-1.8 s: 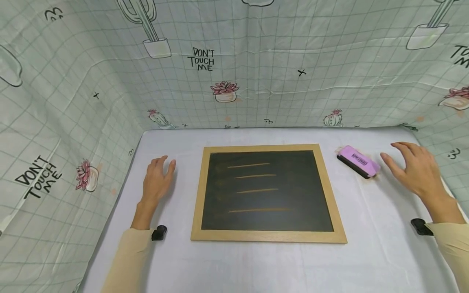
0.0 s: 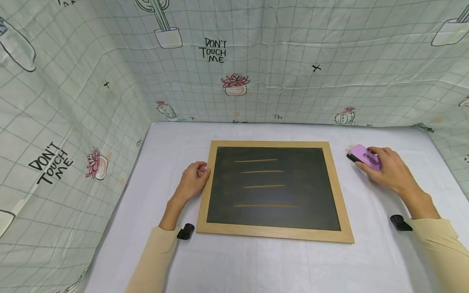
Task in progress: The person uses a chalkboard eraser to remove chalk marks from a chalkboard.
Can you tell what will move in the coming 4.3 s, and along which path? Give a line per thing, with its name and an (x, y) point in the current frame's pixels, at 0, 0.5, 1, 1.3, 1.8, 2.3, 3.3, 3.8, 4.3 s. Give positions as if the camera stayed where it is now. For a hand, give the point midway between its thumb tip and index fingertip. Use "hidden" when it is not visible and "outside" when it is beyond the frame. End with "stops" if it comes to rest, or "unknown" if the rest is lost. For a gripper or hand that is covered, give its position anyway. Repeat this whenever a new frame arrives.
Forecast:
purple chalkboard eraser: (365, 159) (364, 157) (360, 154) (354, 152) (343, 149) (331, 147) (309, 151) (298, 155) (294, 157)
right hand: (363, 157) (363, 157) (357, 154) (352, 153) (340, 151) (327, 150) (305, 152) (294, 156) (290, 158)

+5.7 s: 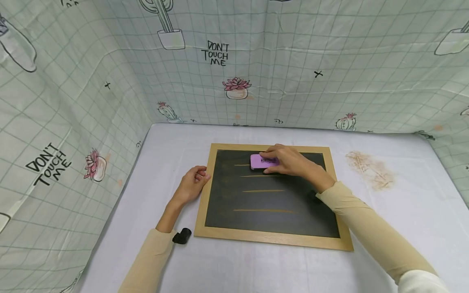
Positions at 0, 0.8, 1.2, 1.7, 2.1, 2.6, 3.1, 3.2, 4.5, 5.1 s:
purple chalkboard eraser: (267, 162) (250, 164) (244, 163) (252, 163) (262, 163) (274, 162) (285, 162) (289, 162) (303, 173) (303, 174)
right hand: (264, 163) (247, 165) (241, 165) (250, 164) (260, 164) (271, 163) (283, 163) (285, 163) (299, 174) (298, 176)

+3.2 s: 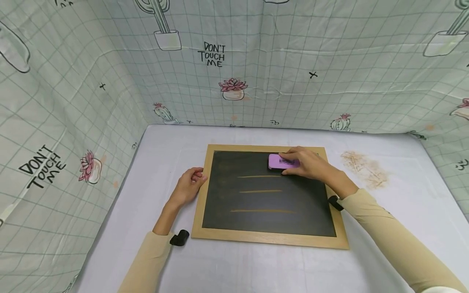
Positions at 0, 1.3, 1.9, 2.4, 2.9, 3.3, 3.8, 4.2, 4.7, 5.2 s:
purple chalkboard eraser: (285, 162) (300, 173) (299, 174) (294, 174) (287, 173) (281, 173) (271, 172) (262, 173) (252, 174) (242, 175)
right hand: (282, 163) (296, 174) (295, 176) (290, 175) (284, 174) (277, 174) (267, 174) (258, 174) (248, 175) (241, 177)

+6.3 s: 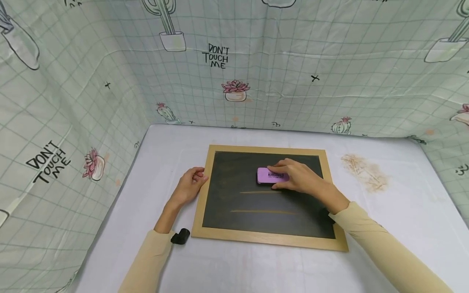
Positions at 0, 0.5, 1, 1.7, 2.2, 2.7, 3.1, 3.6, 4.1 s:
purple chalkboard eraser: (274, 176) (288, 177) (290, 176) (297, 181) (302, 187) (302, 192) (302, 192) (300, 193) (295, 191)
right hand: (272, 177) (285, 177) (287, 178) (294, 182) (299, 188) (298, 193) (298, 194) (297, 194) (292, 192)

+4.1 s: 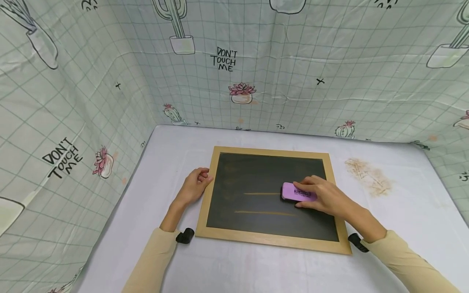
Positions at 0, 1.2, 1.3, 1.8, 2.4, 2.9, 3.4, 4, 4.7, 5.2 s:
purple chalkboard eraser: (300, 193) (278, 191) (276, 191) (265, 191) (254, 192) (250, 193) (259, 193) (271, 192) (287, 192) (300, 193)
right hand: (297, 194) (275, 192) (272, 191) (262, 192) (251, 194) (249, 194) (257, 194) (269, 193) (285, 193) (297, 194)

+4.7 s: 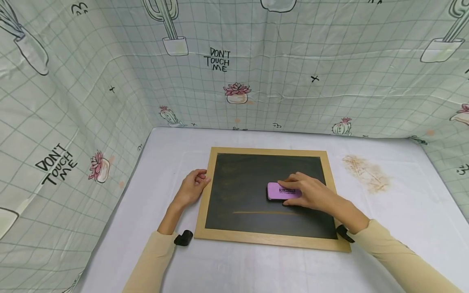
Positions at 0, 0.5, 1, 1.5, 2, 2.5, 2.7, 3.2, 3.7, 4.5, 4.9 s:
purple chalkboard eraser: (284, 191) (298, 192) (301, 194) (309, 202) (310, 209) (306, 210) (304, 209) (296, 208) (289, 208) (273, 208) (265, 208)
right hand: (282, 192) (295, 193) (298, 195) (306, 203) (307, 210) (303, 210) (301, 210) (293, 209) (286, 209) (271, 208) (262, 209)

